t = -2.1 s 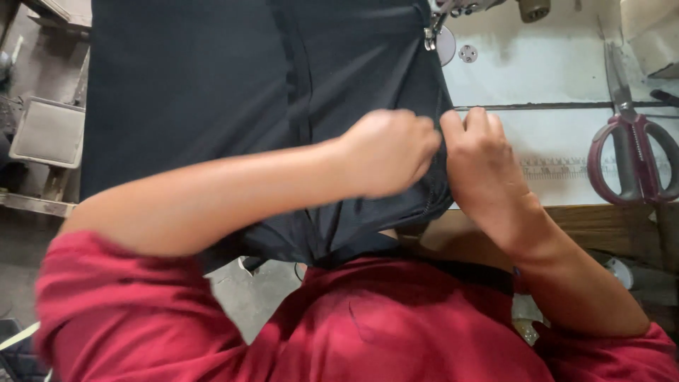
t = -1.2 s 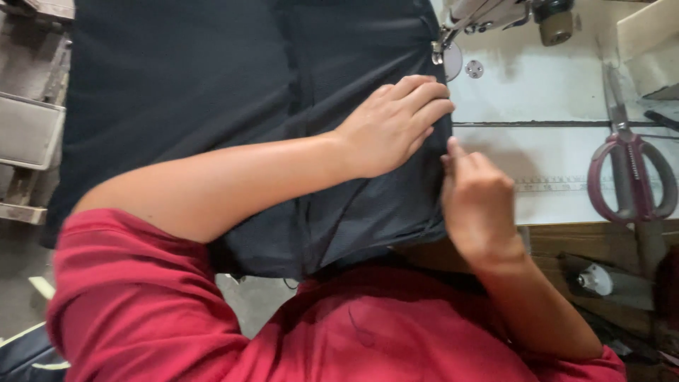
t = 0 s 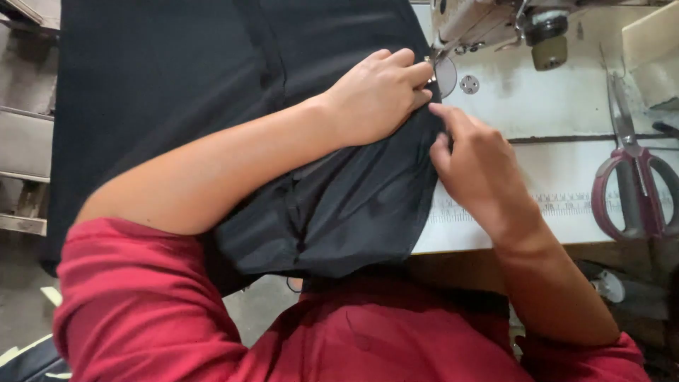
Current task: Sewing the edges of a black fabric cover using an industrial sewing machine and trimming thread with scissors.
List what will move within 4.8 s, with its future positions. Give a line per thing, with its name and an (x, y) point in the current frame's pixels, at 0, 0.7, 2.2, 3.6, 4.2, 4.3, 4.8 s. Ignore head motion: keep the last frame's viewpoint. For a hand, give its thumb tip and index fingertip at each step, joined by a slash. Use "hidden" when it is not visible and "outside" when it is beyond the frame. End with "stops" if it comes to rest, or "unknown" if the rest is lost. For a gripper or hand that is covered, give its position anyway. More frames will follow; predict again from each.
black fabric cover: (244, 101) (244, 145) (252, 144) (248, 137) (251, 131) (251, 129) (242, 118)
left hand: (430, 102)/(417, 101) (405, 165)/(424, 105) (438, 179)/(430, 177) (427, 162)/(447, 139) (444, 144)/(426, 135) (443, 137)/(428, 125) (433, 95)/(414, 88)
right hand: (440, 138)/(431, 106) (422, 206)/(420, 195) (450, 176)/(458, 170) (438, 182)/(444, 177) (436, 175)/(439, 172) (437, 171)/(438, 167) (435, 127)/(430, 111)

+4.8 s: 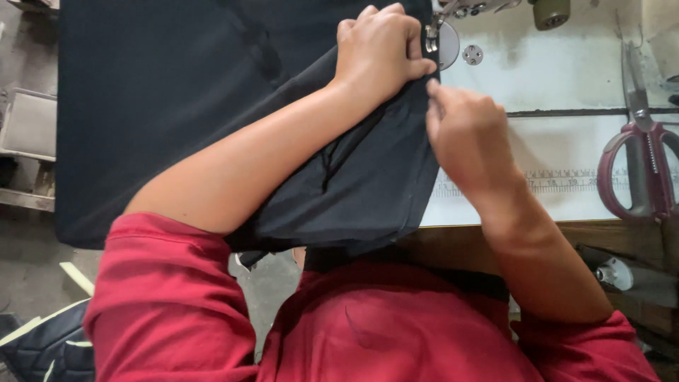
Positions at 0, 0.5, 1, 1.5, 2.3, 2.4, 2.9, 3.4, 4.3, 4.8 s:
black fabric cover: (239, 95) (239, 115) (254, 125) (248, 137) (246, 132) (248, 130) (235, 121) (234, 132) (245, 157) (242, 135)
left hand: (433, 71)/(412, 64) (405, 123)/(408, 84) (412, 164)/(414, 153) (418, 171)/(420, 162) (431, 152)/(430, 119) (429, 145)/(432, 107) (427, 86)/(424, 78) (409, 90)/(409, 86) (439, 199)/(435, 196) (432, 152)/(433, 115)
right hand: (433, 104)/(428, 87) (455, 150)/(455, 152) (430, 165)/(443, 143) (434, 177)/(445, 159) (426, 192)/(430, 162) (424, 192)/(427, 162) (431, 139)/(421, 116) (451, 170)/(452, 162) (440, 203)/(447, 201) (431, 209)/(432, 202)

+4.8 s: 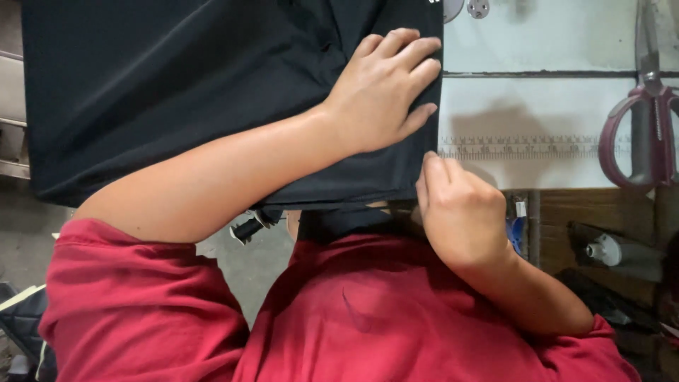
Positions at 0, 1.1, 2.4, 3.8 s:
black fabric cover: (228, 85) (215, 49) stops
left hand: (431, 109)/(434, 67) (445, 28)/(422, 39) (412, 66)/(422, 56) (422, 53)/(413, 55)
right hand: (428, 170)/(430, 163) (439, 72)/(449, 90) (448, 67)/(461, 74) (447, 60)/(464, 75)

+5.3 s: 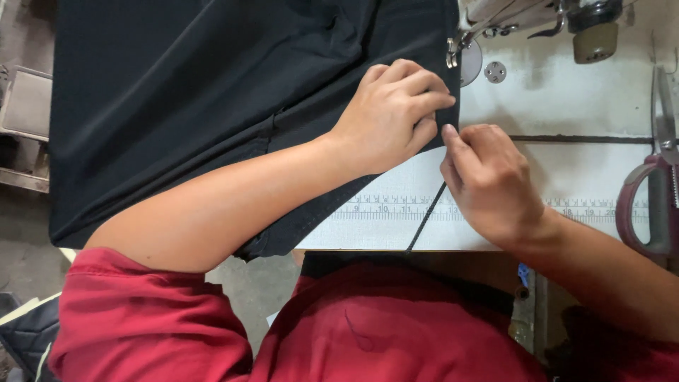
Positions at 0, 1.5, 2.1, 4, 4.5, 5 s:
black fabric cover: (239, 101) (243, 99) (236, 84) (226, 43) (229, 53) (232, 56)
maroon-handled scissors: (664, 161) (664, 161) (664, 161) (664, 161) (664, 161) (676, 125)
black piping cord: (428, 215) (454, 194) (449, 178) (429, 150) stops
left hand: (436, 117)/(450, 109) (444, 101)/(457, 89) (445, 85)/(443, 81) (437, 51)/(439, 53) (442, 69)/(442, 71) (444, 72)/(444, 74)
right hand: (454, 142)/(447, 129) (480, 131)/(473, 83) (475, 119)/(459, 70) unknown

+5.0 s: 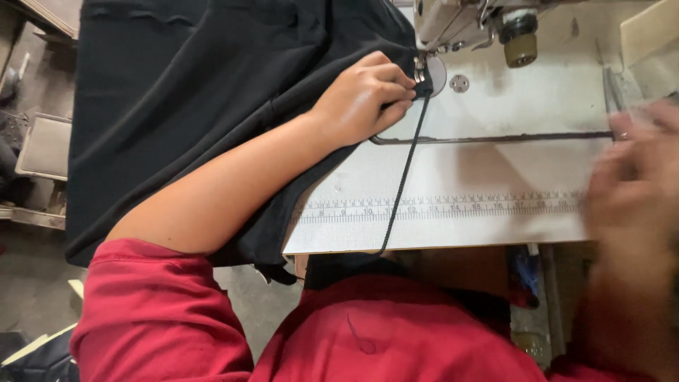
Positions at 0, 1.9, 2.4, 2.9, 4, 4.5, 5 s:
black fabric cover: (217, 101) outside stops
maroon-handled scissors: (622, 133) hidden outside (473, 350) hidden hidden hidden
black piping cord: (406, 172) (348, 235) hidden hidden (445, 213) (474, 238) (520, 224)
left hand: (411, 99)/(412, 101) (274, 336)/(276, 342) (428, 327)/(441, 315) (588, 271)/(587, 280) (501, 317)/(504, 316) outside (511, 217)/(576, 210)

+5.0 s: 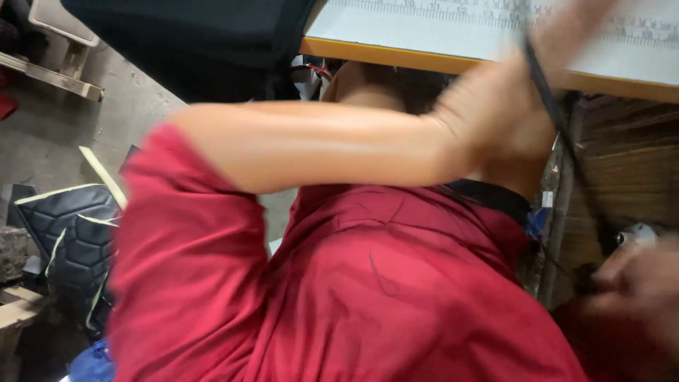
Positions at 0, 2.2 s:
black fabric cover: (202, 45) outside
black piping cord: (552, 111) outside
left hand: (559, 33)/(648, 2) outside

